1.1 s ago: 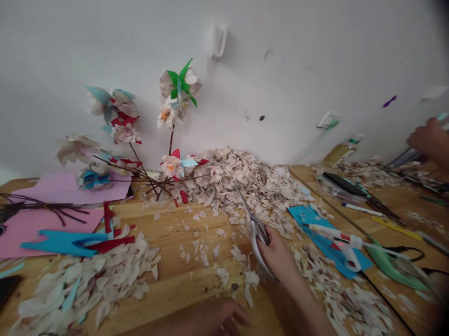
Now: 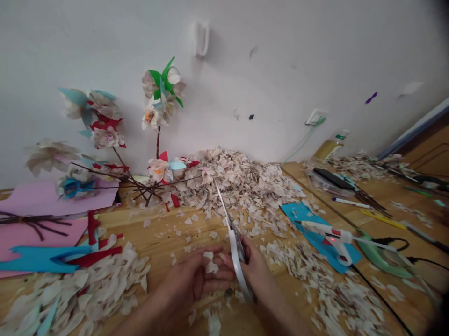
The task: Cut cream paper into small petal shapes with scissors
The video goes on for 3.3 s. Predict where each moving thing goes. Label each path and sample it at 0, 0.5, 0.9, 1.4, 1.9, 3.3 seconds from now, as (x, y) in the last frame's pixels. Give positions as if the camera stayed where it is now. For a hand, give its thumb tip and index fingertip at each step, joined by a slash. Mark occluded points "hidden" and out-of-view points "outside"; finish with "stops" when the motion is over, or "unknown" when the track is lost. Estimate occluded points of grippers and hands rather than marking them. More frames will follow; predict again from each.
white-handled scissors: (231, 227) (237, 225) (242, 224) (247, 221) (261, 214) (250, 224)
crumpled cream paper scrap: (210, 264) (213, 269) (221, 257) (228, 253) hidden hidden
left hand: (215, 259)/(222, 249) (214, 258)/(227, 251) (218, 262)/(217, 247) (217, 267)/(209, 255) (204, 260)/(214, 246) (209, 247)/(204, 240)

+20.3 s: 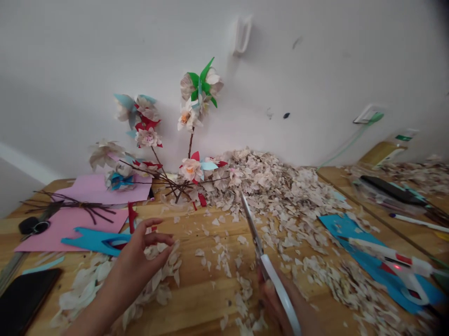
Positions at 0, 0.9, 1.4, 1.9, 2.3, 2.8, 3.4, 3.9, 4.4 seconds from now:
white-handled scissors: (259, 247) (285, 232) (275, 225) (275, 226) (271, 226) (263, 235) (277, 226) (273, 226) (268, 227)
left hand: (172, 242)/(163, 223) (208, 305)/(221, 265) (235, 258)/(244, 236) (222, 221)/(224, 206) (227, 231)/(224, 216) (238, 273)/(226, 248) (231, 270)/(240, 251) (230, 205)/(226, 197) (215, 204)/(214, 202)
right hand: (264, 282)/(255, 275) (270, 242)/(280, 257) (264, 250)/(269, 245) (265, 250)/(269, 244) (257, 251)/(264, 247) (249, 266)/(257, 259) (261, 253)/(269, 248) (258, 254)/(266, 246) (256, 254)/(262, 247)

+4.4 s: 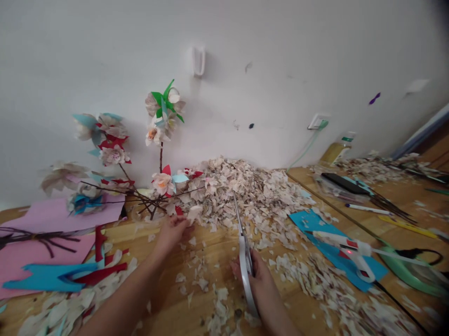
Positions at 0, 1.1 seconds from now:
oval cream paper piece: (194, 214) (213, 265)
left hand: (191, 217)/(191, 215) (215, 275)/(207, 264)
right hand: (230, 263)/(237, 254) (219, 272)/(229, 261)

